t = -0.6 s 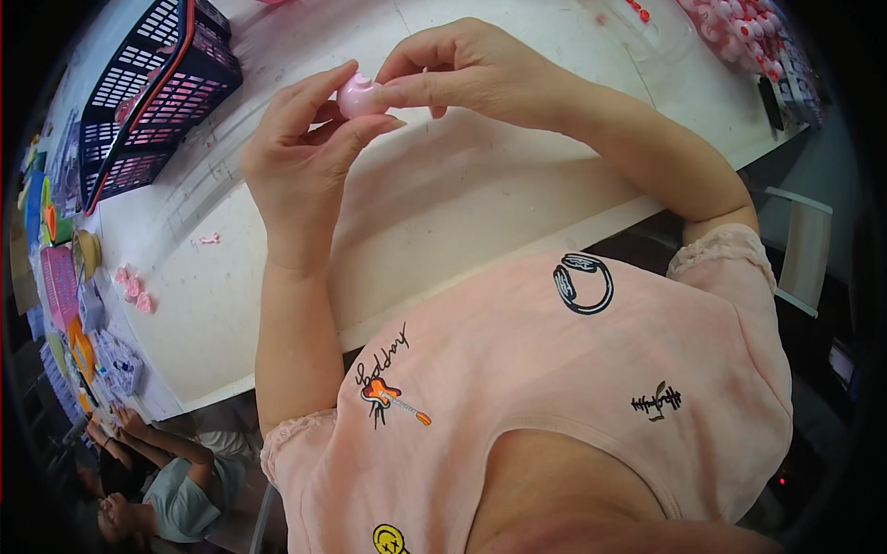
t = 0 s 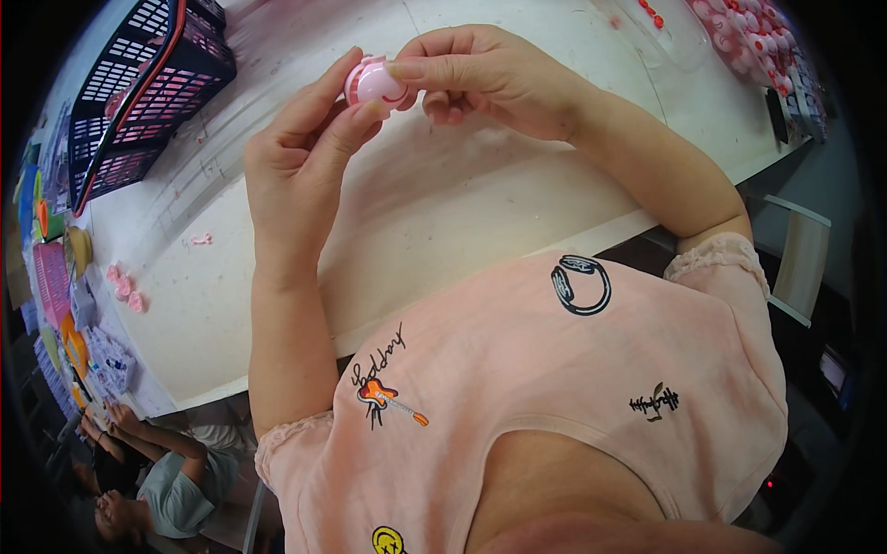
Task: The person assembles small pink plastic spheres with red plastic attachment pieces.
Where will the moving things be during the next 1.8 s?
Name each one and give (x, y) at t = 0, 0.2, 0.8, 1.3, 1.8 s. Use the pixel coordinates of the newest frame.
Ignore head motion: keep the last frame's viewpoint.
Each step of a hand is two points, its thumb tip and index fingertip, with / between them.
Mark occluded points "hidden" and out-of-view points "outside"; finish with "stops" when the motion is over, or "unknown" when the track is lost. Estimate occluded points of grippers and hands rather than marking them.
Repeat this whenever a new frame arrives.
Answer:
small pink plastic sphere: (374, 84) (373, 86) (378, 98) (377, 95) (330, 90)
left hand: (375, 105)/(358, 57) (374, 110)/(353, 65) (395, 124)/(364, 71) (398, 125)/(364, 67) (352, 102)/(324, 66)
right hand: (397, 71)/(396, 96) (396, 86)/(390, 90) (404, 98)/(385, 91) (390, 106)/(381, 94) (424, 29)/(420, 20)

